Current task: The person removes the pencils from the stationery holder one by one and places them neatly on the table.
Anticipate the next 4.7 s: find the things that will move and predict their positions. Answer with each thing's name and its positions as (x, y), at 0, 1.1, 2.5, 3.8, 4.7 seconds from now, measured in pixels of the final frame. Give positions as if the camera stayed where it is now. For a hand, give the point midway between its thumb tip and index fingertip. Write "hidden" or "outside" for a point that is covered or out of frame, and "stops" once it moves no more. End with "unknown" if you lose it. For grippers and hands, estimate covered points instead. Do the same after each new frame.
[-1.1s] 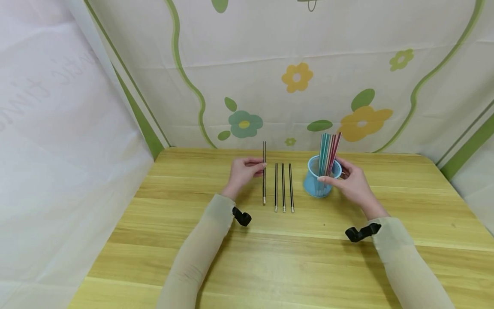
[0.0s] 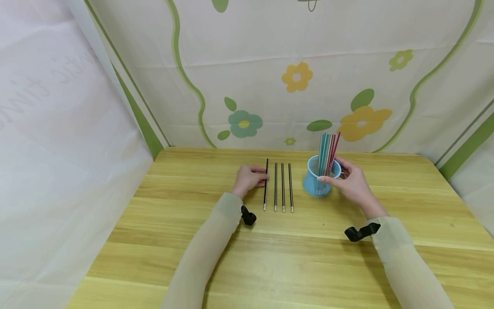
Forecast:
left hand: (268, 174) (269, 176) (292, 158) (320, 149) (323, 154)

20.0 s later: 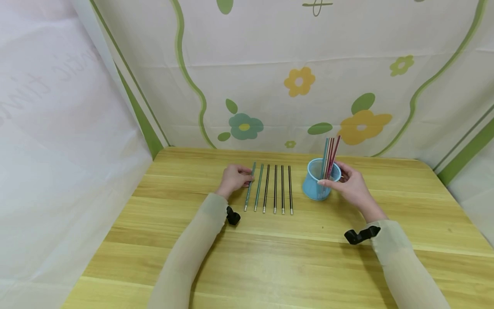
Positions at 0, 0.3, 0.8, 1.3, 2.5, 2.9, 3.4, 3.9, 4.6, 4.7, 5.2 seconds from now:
left hand: (253, 176) (253, 176) (253, 176) (253, 176) (265, 164) (285, 157) (306, 152) (320, 149) (327, 157) stops

